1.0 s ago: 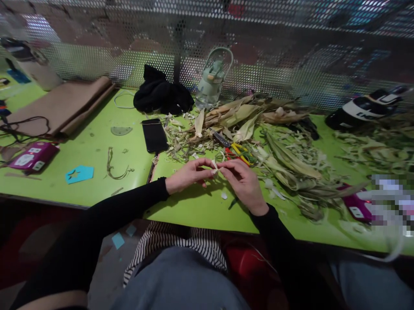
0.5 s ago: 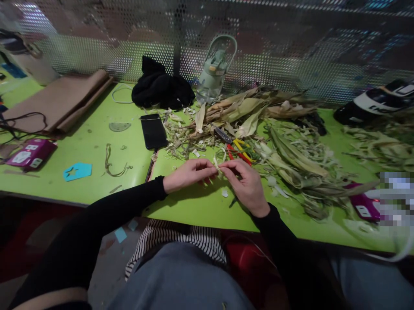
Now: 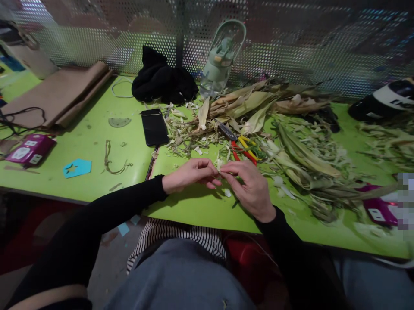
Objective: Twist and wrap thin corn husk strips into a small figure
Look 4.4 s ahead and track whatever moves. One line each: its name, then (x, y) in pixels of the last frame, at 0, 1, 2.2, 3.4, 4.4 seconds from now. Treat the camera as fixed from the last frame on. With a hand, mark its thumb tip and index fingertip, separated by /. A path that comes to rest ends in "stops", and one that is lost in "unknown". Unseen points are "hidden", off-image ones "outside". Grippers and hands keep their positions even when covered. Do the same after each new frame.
small pale corn husk figure: (219, 168) (220, 169) (199, 152) (198, 172) (209, 178)
left hand: (222, 171)/(215, 175) (226, 171)/(217, 176) (201, 152)/(195, 156) (197, 176)/(190, 177) (207, 185)/(201, 185)
right hand: (223, 172)/(218, 173) (225, 168)/(224, 172) (282, 159)/(280, 159) (268, 154)/(267, 160) (198, 128)/(199, 126)

